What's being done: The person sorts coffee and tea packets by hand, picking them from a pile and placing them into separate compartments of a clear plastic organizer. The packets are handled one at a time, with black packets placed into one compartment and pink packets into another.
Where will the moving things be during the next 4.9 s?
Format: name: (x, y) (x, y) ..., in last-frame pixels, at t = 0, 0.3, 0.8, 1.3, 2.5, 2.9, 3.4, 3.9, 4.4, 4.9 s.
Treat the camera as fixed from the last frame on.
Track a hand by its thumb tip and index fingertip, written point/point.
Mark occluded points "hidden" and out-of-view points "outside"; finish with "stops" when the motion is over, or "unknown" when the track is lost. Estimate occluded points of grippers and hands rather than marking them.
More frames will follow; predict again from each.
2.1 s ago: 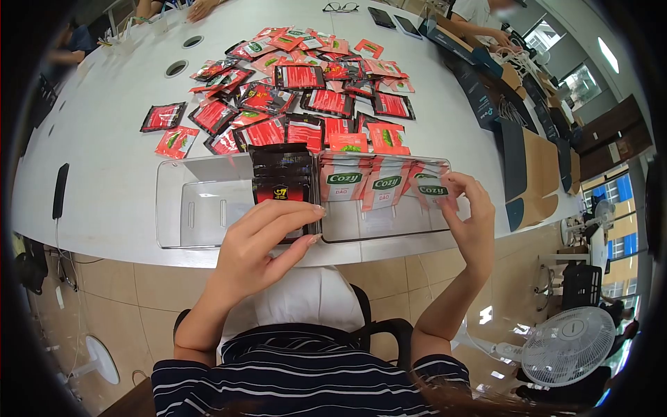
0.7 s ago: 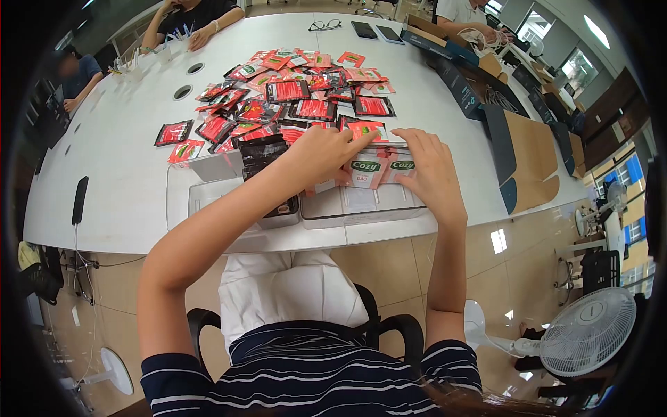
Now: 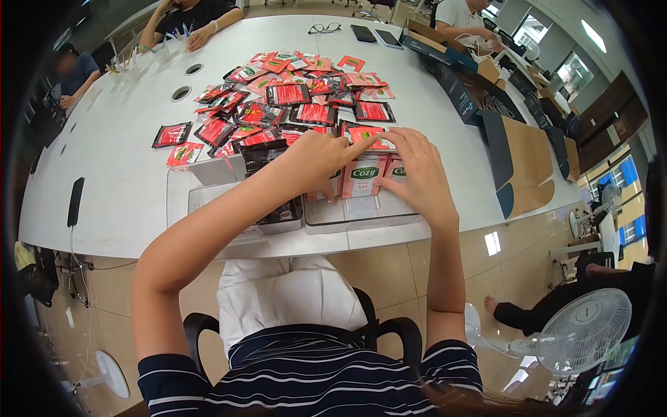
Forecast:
black and red coffee packet: (172, 134) (172, 134) (172, 134) (172, 134) (172, 134) (172, 134) (172, 134) (172, 134) (178, 134) (131, 157)
black and red coffee packet: hidden hidden hidden hidden hidden (305, 117) (211, 68) (147, 125) hidden hidden
black and red coffee packet: hidden hidden hidden hidden hidden (316, 88) (159, 57) (117, 141) (165, 122) (121, 151)
left hand: (327, 195)/(374, 137) (317, 195)/(363, 139) (331, 136)/(334, 102) (293, 150)/(322, 108) (295, 147)/(318, 107) (297, 113)/(308, 75) (168, 79)/(162, 57) (130, 145)/(130, 139) (170, 132)/(168, 134) (123, 170)/(119, 163)

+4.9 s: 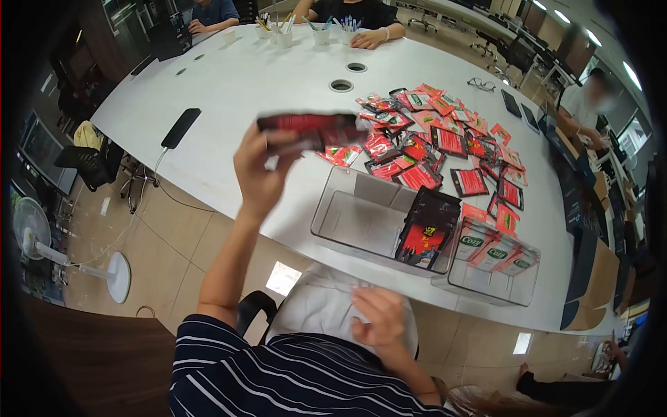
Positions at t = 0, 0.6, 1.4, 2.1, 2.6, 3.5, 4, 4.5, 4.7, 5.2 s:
black and red coffee packet: (318, 139) (432, 249) (476, 240) (427, 228) (415, 225) (432, 239) stops
black and red coffee packet: hidden (346, 309) (303, 162) (302, 164) (304, 165) (396, 273) (472, 230) (457, 239) (445, 232) (432, 247)
black and red coffee packet: (304, 124) (377, 246) (254, 184) (256, 186) (257, 186) (329, 280) (274, 199) (272, 182) stops
left hand: (298, 145)/(296, 135) (359, 262)/(348, 262) (275, 172)/(277, 163) (274, 176)/(274, 168) (275, 176)/(279, 168) (364, 280)/(378, 266) (286, 204)/(290, 180) (273, 181)/(287, 167) (275, 181)/(289, 168) (278, 183)/(294, 172)
right hand: (352, 314)/(354, 297) (450, 253)/(477, 216) (468, 242)/(498, 213) (430, 253)/(434, 189) (423, 254)/(420, 176) (406, 285)/(409, 249) (480, 248)/(493, 218) (464, 248)/(474, 213) (452, 280)/(462, 215) (441, 255)/(448, 240)

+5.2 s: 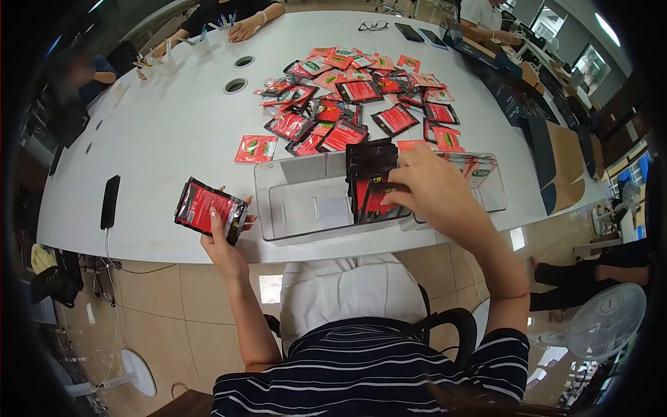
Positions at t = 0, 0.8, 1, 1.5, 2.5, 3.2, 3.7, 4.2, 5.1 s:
black and red coffee packet: (384, 198) (368, 184) (368, 186) (371, 187) hidden hidden hidden hidden hidden
black and red coffee packet: (211, 211) (211, 214) (211, 213) (251, 215) (356, 185) (374, 186) (368, 193) (376, 190) (372, 203)
left hand: (211, 210)/(221, 191) (209, 211)/(214, 196) (213, 213)/(208, 200) (263, 223)/(221, 202) (327, 222)/(319, 193) (343, 227)/(342, 219) (342, 227)/(344, 216) (338, 226)/(342, 215) (342, 228)/(334, 225)
right hand: (396, 200)/(396, 184) (377, 201)/(336, 137) (376, 204)/(335, 140) (362, 195)/(342, 136) (375, 235)/(381, 217) (390, 199)/(379, 151) (377, 203)/(342, 130) (384, 196)/(349, 134) (518, 178)/(501, 163)

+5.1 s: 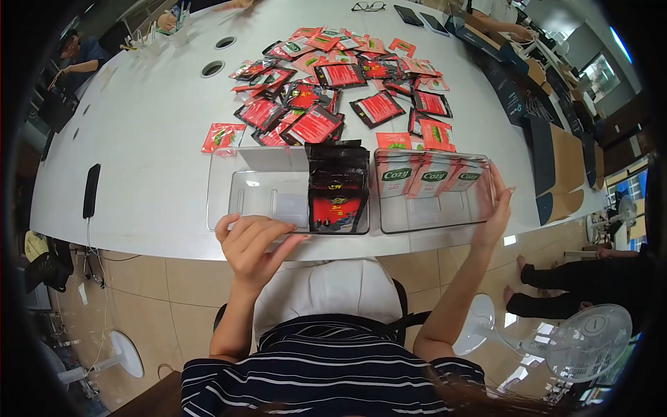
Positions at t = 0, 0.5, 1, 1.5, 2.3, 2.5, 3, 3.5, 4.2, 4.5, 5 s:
pink Cozy tea packet: (223, 138) (223, 138) (225, 137) (236, 80) (239, 73) (239, 71) (163, 179) (396, 269) (333, 239) (296, 253) (191, 224)
pink Cozy tea packet: hidden hidden hidden hidden hidden hidden (192, 145) (421, 240) (415, 260) (410, 258) (408, 181)
pink Cozy tea packet: hidden hidden hidden hidden hidden hidden (174, 161) (420, 265) (385, 249) (325, 248) (195, 214)
left hand: (298, 233)/(287, 231) (285, 230)/(282, 229) (217, 154)/(227, 133) (214, 101)/(223, 83) (256, 85)/(259, 73) (230, 88)/(230, 75) (167, 188)/(150, 164) (389, 273)/(407, 249) (346, 260)/(360, 216) (310, 264)/(308, 232) (191, 226)/(177, 209)

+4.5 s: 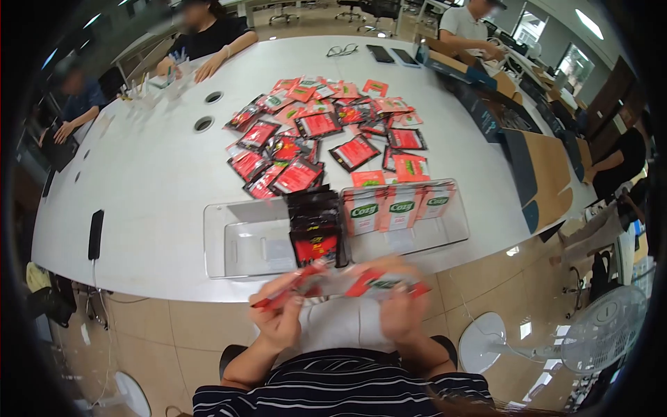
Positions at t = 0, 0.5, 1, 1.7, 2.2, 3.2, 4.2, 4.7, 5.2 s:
pink Cozy tea packet: (287, 290) (192, 268) (187, 265) (212, 289) (308, 290) (310, 293) (363, 253) (452, 212) (435, 208)
pink Cozy tea packet: (384, 285) (385, 217) (369, 218) (364, 214) stops
pink Cozy tea packet: (304, 281) (198, 259) (193, 259) (223, 280) (337, 282) (402, 213) stops
left hand: (296, 296)/(291, 269) (194, 270)/(181, 255) (192, 265)/(183, 251) (220, 287)/(203, 273) (329, 295)/(319, 271) (316, 290)/(322, 273) (342, 291)/(330, 272) (335, 292)/(327, 271) (328, 296)/(332, 272)
right hand: (389, 283)/(375, 268) (397, 219)/(394, 198) (373, 225)/(368, 203) (367, 221)/(371, 191) (357, 286)/(354, 261) (406, 220)/(397, 185) (373, 260)/(374, 242) (459, 216)/(460, 205) (441, 215)/(439, 180)

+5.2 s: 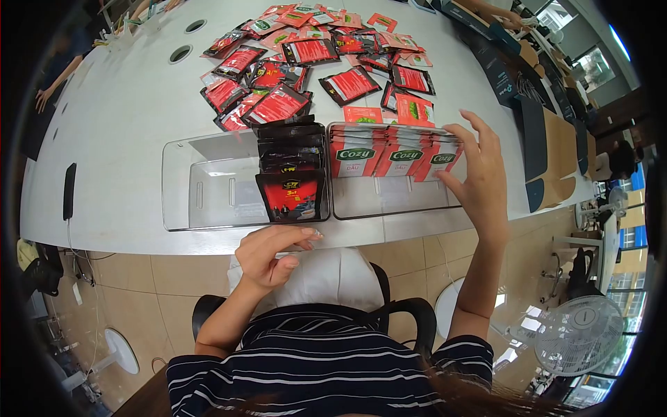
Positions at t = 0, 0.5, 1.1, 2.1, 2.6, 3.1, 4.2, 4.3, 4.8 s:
black and red coffee packet: (223, 95) (223, 95) (223, 95) (223, 95) (223, 95) (225, 85) (197, 72) (182, 51) (248, 68)
left hand: (301, 262)/(308, 229) (302, 255)/(311, 234) (270, 374)/(280, 366) (133, 273)/(121, 267) (142, 158)/(140, 138) (231, 103)/(243, 68) (190, 61)/(191, 59) (180, 44)/(181, 38) (242, 80)/(249, 56)
right hand: (447, 172)/(453, 130) (442, 168)/(445, 116) unknown

